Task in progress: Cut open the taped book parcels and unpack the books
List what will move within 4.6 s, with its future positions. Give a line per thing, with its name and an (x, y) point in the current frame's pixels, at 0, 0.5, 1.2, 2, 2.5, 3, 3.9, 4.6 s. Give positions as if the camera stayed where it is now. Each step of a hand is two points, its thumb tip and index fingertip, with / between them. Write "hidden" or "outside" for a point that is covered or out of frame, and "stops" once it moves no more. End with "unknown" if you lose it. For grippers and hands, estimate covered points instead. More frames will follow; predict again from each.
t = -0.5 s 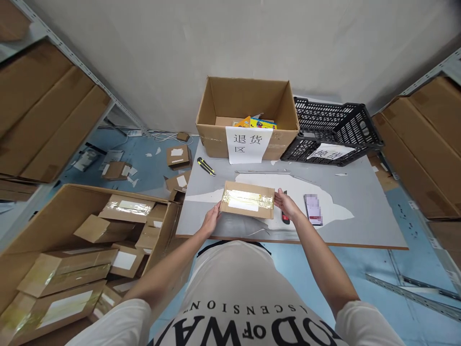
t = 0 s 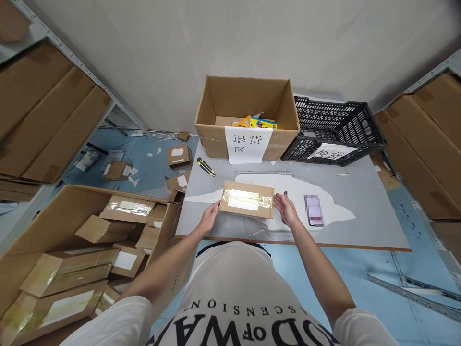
left hand: (218, 206)/(221, 200) (227, 213)/(227, 203) (227, 199)/(227, 196) (224, 201)/(225, 199) (225, 220)/(227, 214) (224, 198)/(224, 202) (221, 209)/(223, 200) (222, 208)/(225, 201)
right hand: (282, 195)/(276, 194) (266, 220)/(267, 212) (273, 205)/(271, 202) (274, 206)/(271, 206) (267, 224)/(268, 215) (272, 202)/(274, 211) (276, 211)/(276, 204) (268, 215)/(266, 208)

